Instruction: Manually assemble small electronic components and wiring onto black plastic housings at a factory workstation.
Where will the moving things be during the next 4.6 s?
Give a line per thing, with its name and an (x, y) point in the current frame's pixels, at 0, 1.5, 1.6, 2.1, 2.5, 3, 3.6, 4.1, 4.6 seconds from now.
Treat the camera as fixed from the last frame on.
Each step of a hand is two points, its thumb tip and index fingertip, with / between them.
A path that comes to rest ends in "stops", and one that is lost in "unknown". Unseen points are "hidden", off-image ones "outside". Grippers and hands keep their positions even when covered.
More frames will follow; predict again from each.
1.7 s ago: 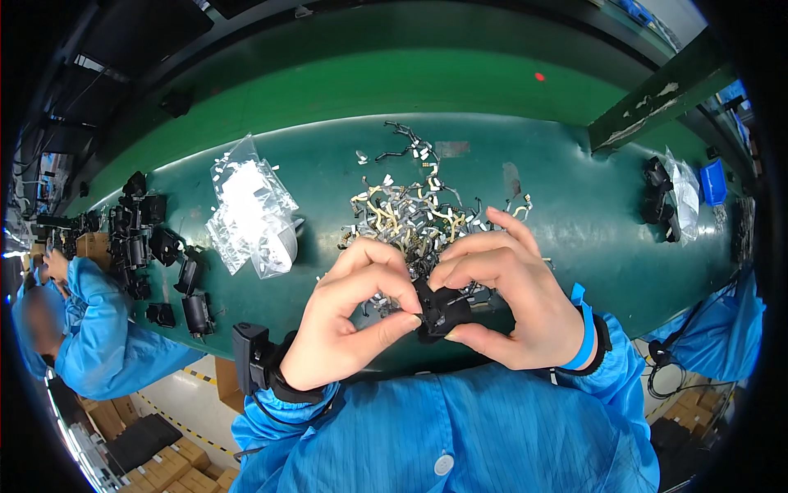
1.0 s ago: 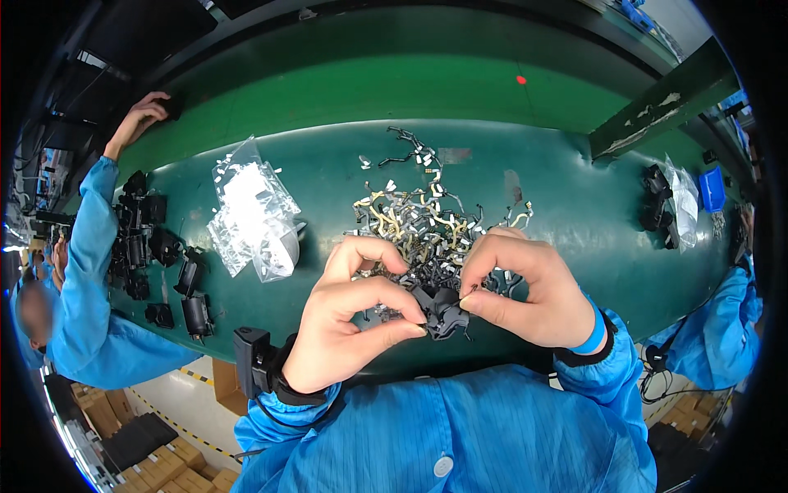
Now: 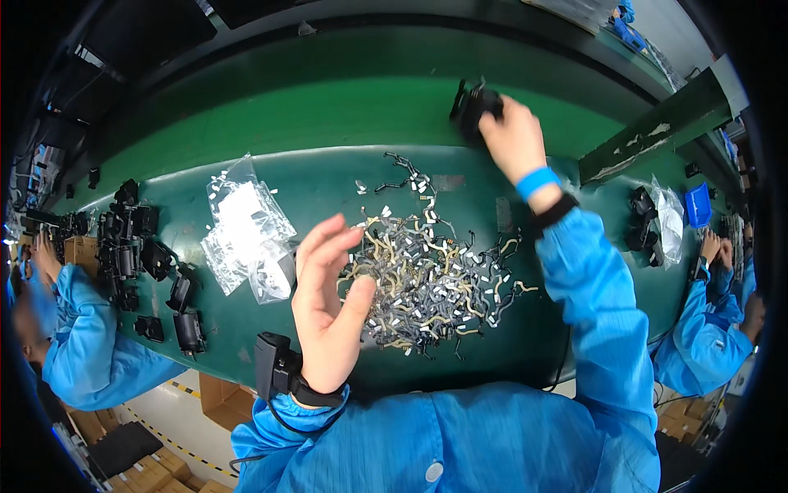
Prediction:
black plastic housing: (475, 108) (397, 88) stops
black plastic housing: (651, 249) (651, 249) (651, 249) (651, 249) (651, 249) (651, 249) (651, 249) (654, 249) (638, 239)
thin dark wire with connector: hidden (438, 281) (438, 281) (437, 289) (446, 274) (421, 326) (421, 344) hidden hidden
left hand: (368, 281)/(355, 234) (414, 302)/(410, 291) (413, 303)/(410, 292) (357, 305)/(358, 298) (247, 282)/(244, 274) (398, 338)/(403, 334) (405, 355)/(410, 353) (354, 319)/(341, 311) (365, 330)/(335, 298)
right hand: (487, 113)/(490, 111) (432, 307)/(437, 301) (431, 308)/(437, 301) (428, 311)/(435, 302) (436, 303)/(445, 296) (429, 324)/(434, 333) (442, 346)/(429, 354) (631, 248)/(655, 237) (619, 245)/(640, 221)

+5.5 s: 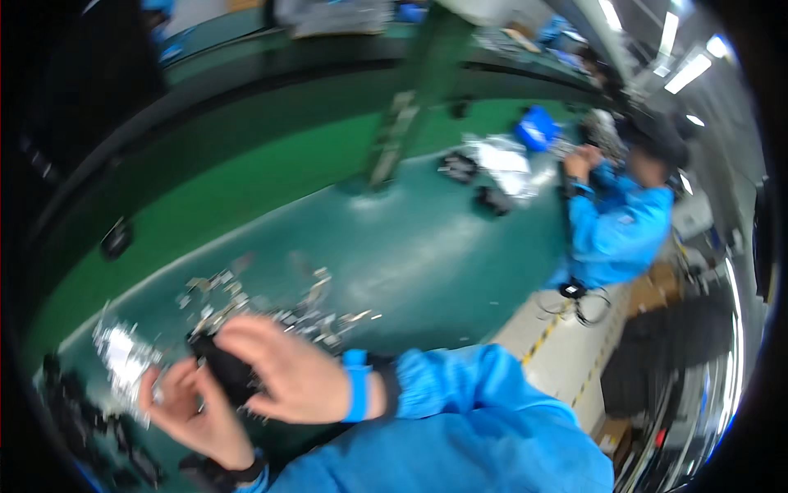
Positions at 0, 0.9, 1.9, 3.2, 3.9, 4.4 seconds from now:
black plastic housing: (225, 366) (254, 329) (260, 322) (250, 348) (246, 365) (260, 373)
left hand: (201, 368)/(151, 358) (189, 422)/(166, 345) (238, 406)/(239, 329) (237, 401)/(238, 339) (279, 388)/(225, 361) (289, 402)/(237, 370)
right hand: (256, 398)/(224, 330) (252, 365)/(265, 289) (264, 360)/(283, 292) (269, 384)/(246, 310) (282, 359)/(251, 317) (279, 343)/(265, 337)

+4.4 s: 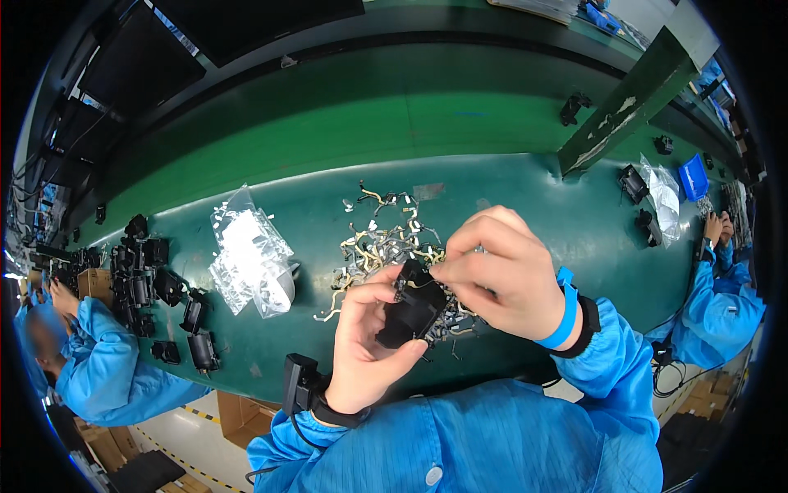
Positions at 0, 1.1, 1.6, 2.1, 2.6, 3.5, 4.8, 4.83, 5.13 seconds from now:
black plastic housing: (412, 306) (408, 310) (409, 315) (408, 315) (406, 321) (345, 109) (292, 142) stops
thin dark wire with connector: hidden hidden hidden hidden hidden hidden (472, 267) (469, 268) (452, 282)
left hand: (425, 345)/(393, 295) (401, 321)/(396, 305) (395, 325)/(389, 317) (395, 325)/(388, 315) (378, 325)/(371, 316) (323, 305)/(304, 271) (428, 310)/(427, 265) (434, 310)/(434, 264) (435, 299)/(437, 279)
right hand: (451, 282)/(446, 271) (424, 328)/(425, 298) (423, 338)/(425, 313) (421, 336)/(423, 316) (422, 344)/(423, 330) (340, 118)/(350, 95) (479, 267)/(485, 260) (478, 270)/(484, 262) (463, 285)/(465, 277)

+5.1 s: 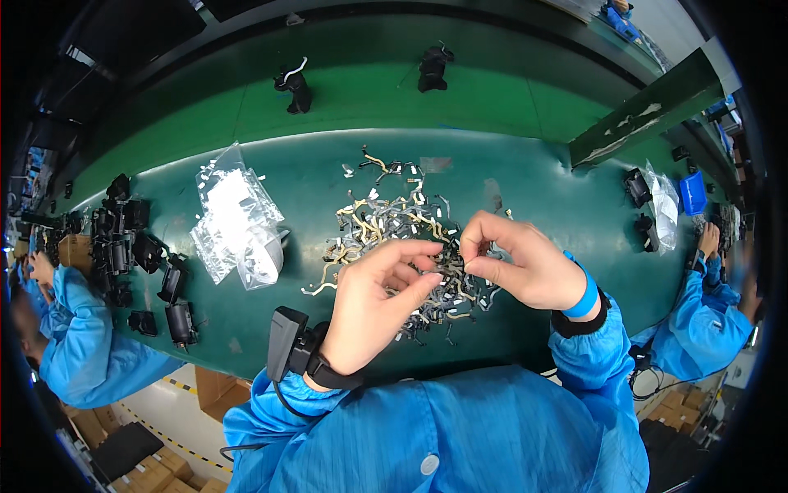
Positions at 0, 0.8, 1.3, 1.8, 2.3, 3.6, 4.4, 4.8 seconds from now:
black plastic housing: hidden (561, 106) (561, 106) (561, 106) (561, 106) (561, 106) (496, 133) (448, 286)
thin dark wire with connector: (458, 263) (438, 255) (440, 262) (429, 271) (447, 250) hidden hidden hidden
left hand: (437, 280)/(440, 258) (410, 269)/(417, 267) (412, 273)/(419, 268) (404, 284)/(404, 272) (238, 268)/(237, 259) (352, 303)/(343, 308) (280, 254)/(229, 209) (399, 271)/(325, 212)
right hand: (469, 268)/(472, 259) (433, 287)/(436, 274) (428, 290)/(437, 286) (421, 287)/(428, 283) (430, 277)/(436, 270) (410, 203)/(417, 182) (424, 147)/(477, 89) (452, 257)/(404, 204)

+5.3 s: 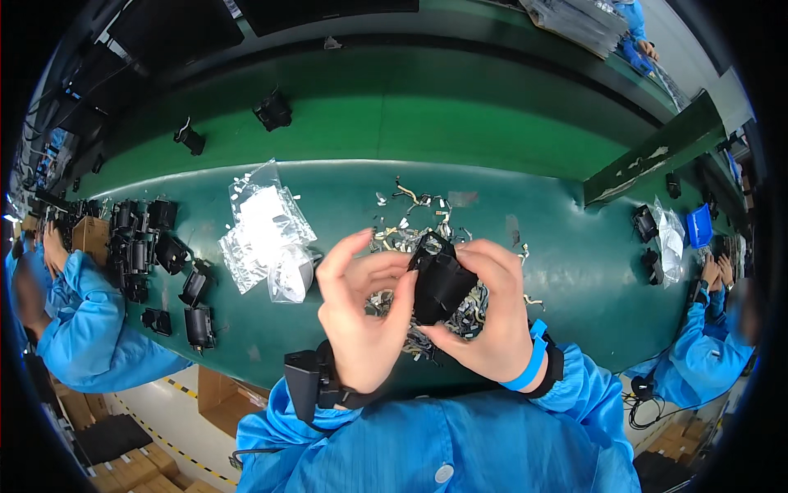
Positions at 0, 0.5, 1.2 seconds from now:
black plastic housing: (440, 279) (482, 262) (495, 255)
left hand: (409, 280)/(361, 231) (375, 315)/(416, 253) (397, 324)/(441, 262)
right hand: (431, 324)/(462, 250) (433, 307)/(499, 244) (438, 304)/(504, 239)

